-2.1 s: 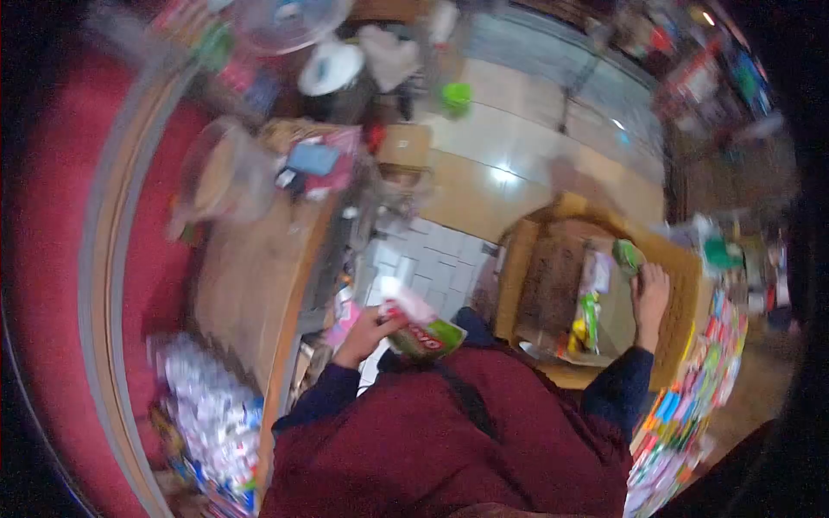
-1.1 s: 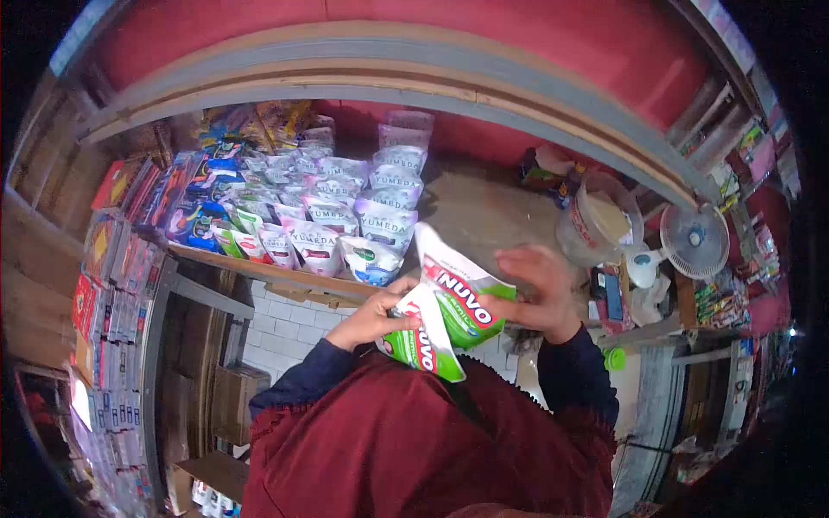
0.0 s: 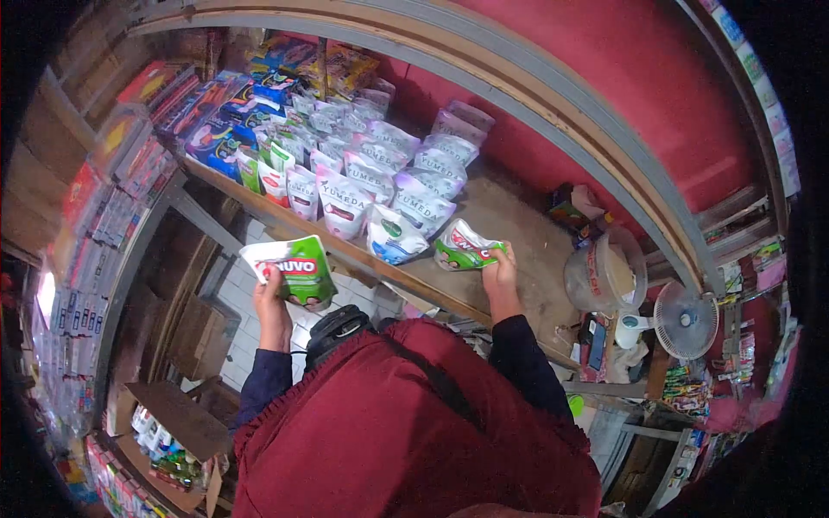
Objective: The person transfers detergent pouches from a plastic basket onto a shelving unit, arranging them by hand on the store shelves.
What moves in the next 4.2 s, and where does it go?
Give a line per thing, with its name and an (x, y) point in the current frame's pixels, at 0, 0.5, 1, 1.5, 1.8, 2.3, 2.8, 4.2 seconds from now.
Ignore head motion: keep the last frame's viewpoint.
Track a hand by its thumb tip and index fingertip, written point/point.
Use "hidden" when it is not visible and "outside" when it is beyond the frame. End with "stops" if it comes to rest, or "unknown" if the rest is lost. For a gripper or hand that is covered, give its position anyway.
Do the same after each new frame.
green Nuvo pouch: (465, 247) (450, 264) stops
green Nuvo pouch: (294, 271) (285, 254) (425, 295) (526, 274) (488, 229) (466, 230) (456, 233) (456, 233)
left hand: (274, 268)/(282, 265) (262, 244)/(269, 239) (417, 282)/(422, 282) (416, 281)/(425, 271) (358, 285)/(364, 273) (330, 291)/(339, 280) (443, 305)/(451, 303) outside
right hand: (489, 252)/(496, 243) (474, 264)/(478, 252) (471, 318)/(485, 287) (548, 272)/(548, 269) (509, 233)/(509, 229) (482, 242)/(489, 227) (528, 385)/(533, 379) outside

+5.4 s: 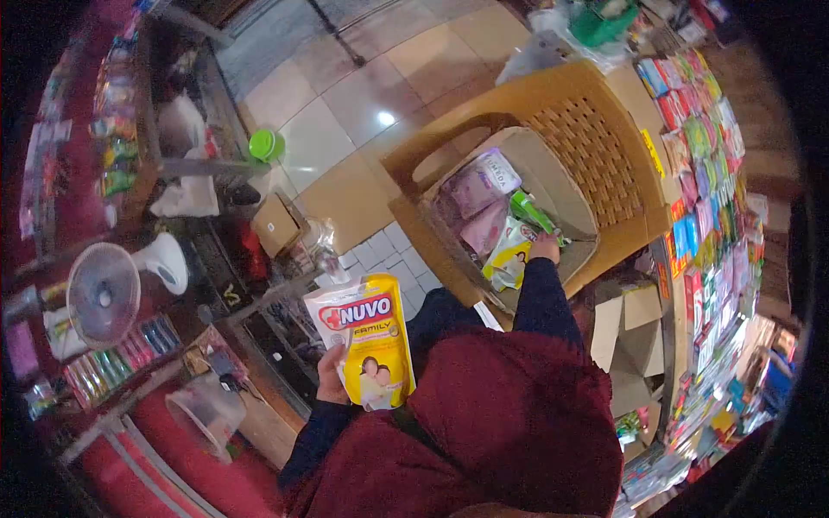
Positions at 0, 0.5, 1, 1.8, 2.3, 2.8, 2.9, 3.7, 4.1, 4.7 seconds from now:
green Nuvo pouch: (532, 212) (490, 187) (203, 349) (236, 394) (244, 386) stops
yellow Nuvo pouch: (365, 341) (336, 396) (341, 452) (353, 434) (353, 439) (287, 387) (278, 375) (217, 382) (230, 387) (234, 384)
left hand: (336, 347)/(359, 331) (299, 437)/(307, 414) (341, 509)/(330, 494) (349, 479)/(335, 464) (349, 482)/(336, 469) (277, 437)/(271, 422) (265, 427)/(260, 409) (305, 473)/(306, 462) (321, 478)/(326, 467) (302, 468)/(291, 452)
right hand: (534, 245)/(541, 238) (496, 215)/(507, 185) (187, 387)/(181, 382) (220, 414)/(224, 413) (220, 417)/(221, 413) (249, 418)/(248, 416) (236, 404)/(236, 403) (202, 402)/(202, 400) (217, 404)/(219, 403) (214, 362)/(206, 355)

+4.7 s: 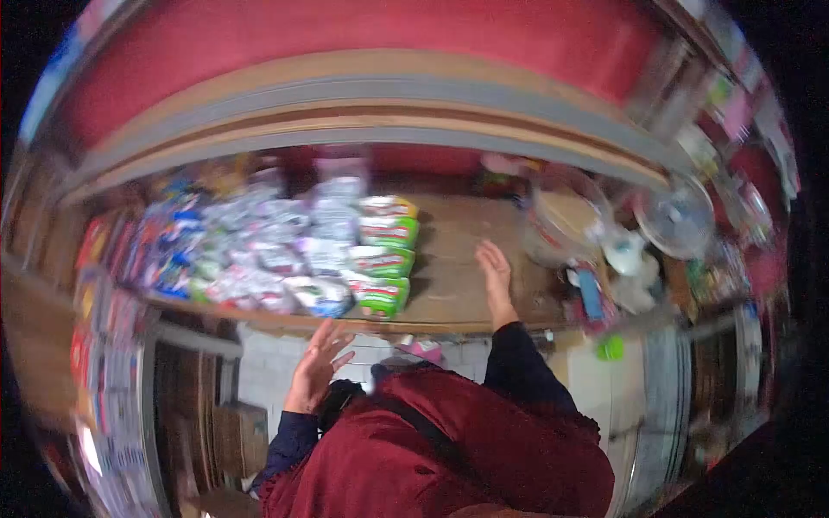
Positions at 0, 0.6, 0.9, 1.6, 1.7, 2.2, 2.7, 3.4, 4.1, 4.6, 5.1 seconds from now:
yellow Nuvo pouch: hidden outside outside outside outside (585, 516) (576, 482) (574, 421) (497, 371) (475, 390) (488, 398)
yellow Nuvo pouch: hidden hidden hidden hidden hidden outside outside outside (643, 374) (574, 267) (536, 248)
left hand: (319, 347)/(332, 319) (555, 417)/(556, 418) (595, 482)/(591, 479) (592, 504)/(581, 500) (594, 508)/(580, 506) (601, 511)/(588, 513) (599, 473)/(587, 476) (598, 405)/(593, 411) (494, 362)/(503, 347) (468, 395)/(467, 377) (487, 403)/(480, 387)
right hand: (480, 255)/(485, 242) outside/(563, 517) outside outside outside outside outside outside (648, 370)/(652, 366) (578, 264)/(577, 261) (540, 252)/(539, 246)

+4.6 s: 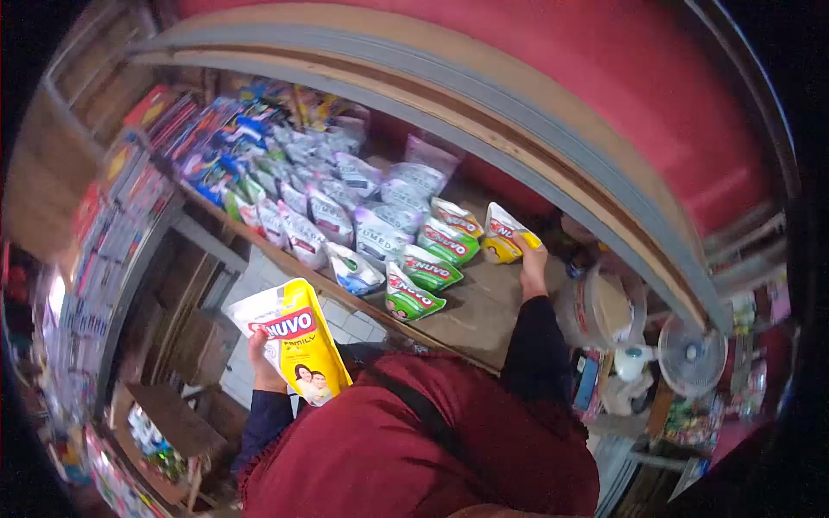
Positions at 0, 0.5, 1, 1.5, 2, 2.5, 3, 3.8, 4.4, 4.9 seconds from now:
yellow Nuvo pouch: (295, 339) (311, 358) (464, 302) (509, 211) (504, 232) (509, 250) (509, 250) (519, 225) (487, 186) hidden
yellow Nuvo pouch: (508, 234) (467, 199) (463, 202) (463, 202) (463, 202) (463, 202) (462, 209) (472, 205) stops
left hand: (257, 330)/(277, 311) (274, 355)/(288, 333) (457, 286)/(465, 274) (397, 312)/(394, 291) (376, 341)/(376, 327) (386, 338)/(386, 323) (350, 355)/(351, 340) (320, 367)/(321, 352) (303, 369)/(303, 355) (238, 325)/(242, 315)
right hand: (517, 235)/(519, 232) (473, 207)/(476, 202) (493, 277)/(491, 256) (520, 203)/(527, 197) (527, 211)/(535, 202) (506, 210)/(512, 187) (472, 208)/(476, 206) (522, 211)/(527, 209) (477, 182)/(485, 178) (442, 141)/(451, 137)

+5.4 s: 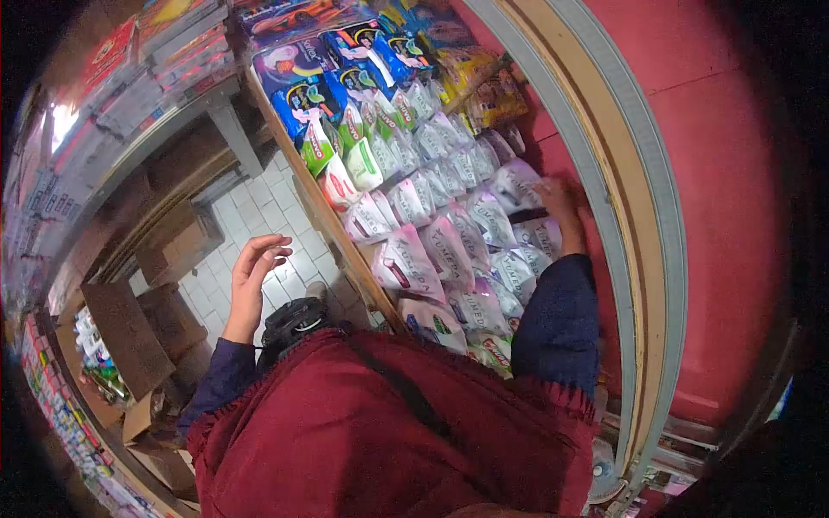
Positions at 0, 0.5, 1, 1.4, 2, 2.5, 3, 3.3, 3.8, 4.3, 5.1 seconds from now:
pink pouch: hidden hidden hidden hidden (320, 515) (320, 515) (320, 515) (323, 513) outside outside outside
pink pouch: hidden hidden hidden hidden hidden hidden hidden hidden hidden outside (330, 516)
left hand: (269, 253)/(279, 240) (280, 225)/(292, 215) (425, 367)/(443, 360) outside outside outside outside outside outside outside outside
right hand: (535, 187)/(540, 186) (521, 213)/(531, 198) (543, 403)/(557, 390) outside outside outside outside (317, 509)/(306, 514) outside outside (317, 514)/(312, 514)

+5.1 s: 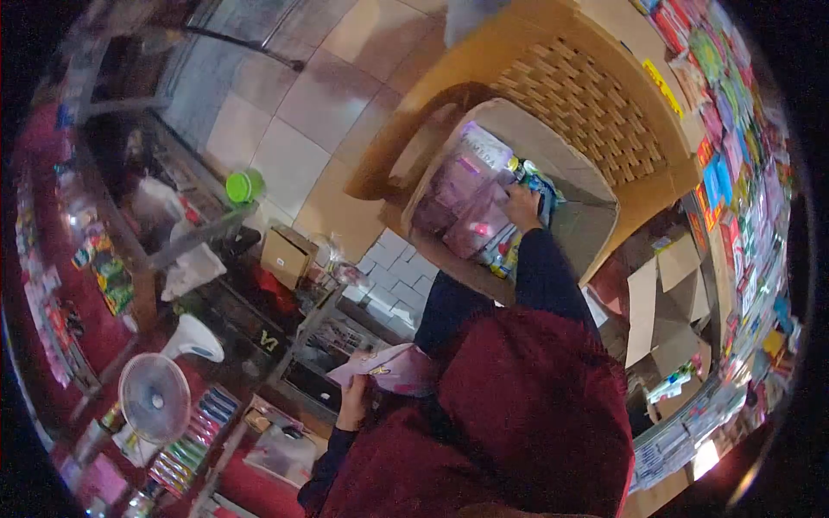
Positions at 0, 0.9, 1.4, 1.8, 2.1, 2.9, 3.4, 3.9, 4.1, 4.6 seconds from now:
pink pouch: (391, 370) outside outside outside outside outside outside outside stops
pink pouch: (479, 221) (307, 517) outside (386, 511) (399, 507) outside (396, 517) stops
left hand: (356, 371)/(367, 370) (381, 506)/(376, 501) outside outside outside outside (393, 516)/(387, 517) stops
right hand: (499, 204)/(504, 191) (298, 513)/(296, 511) outside (382, 512)/(382, 512) (398, 510)/(397, 510) outside (352, 509)/(349, 507) (378, 499)/(377, 496) (380, 499)/(378, 496) (362, 484)/(351, 482)

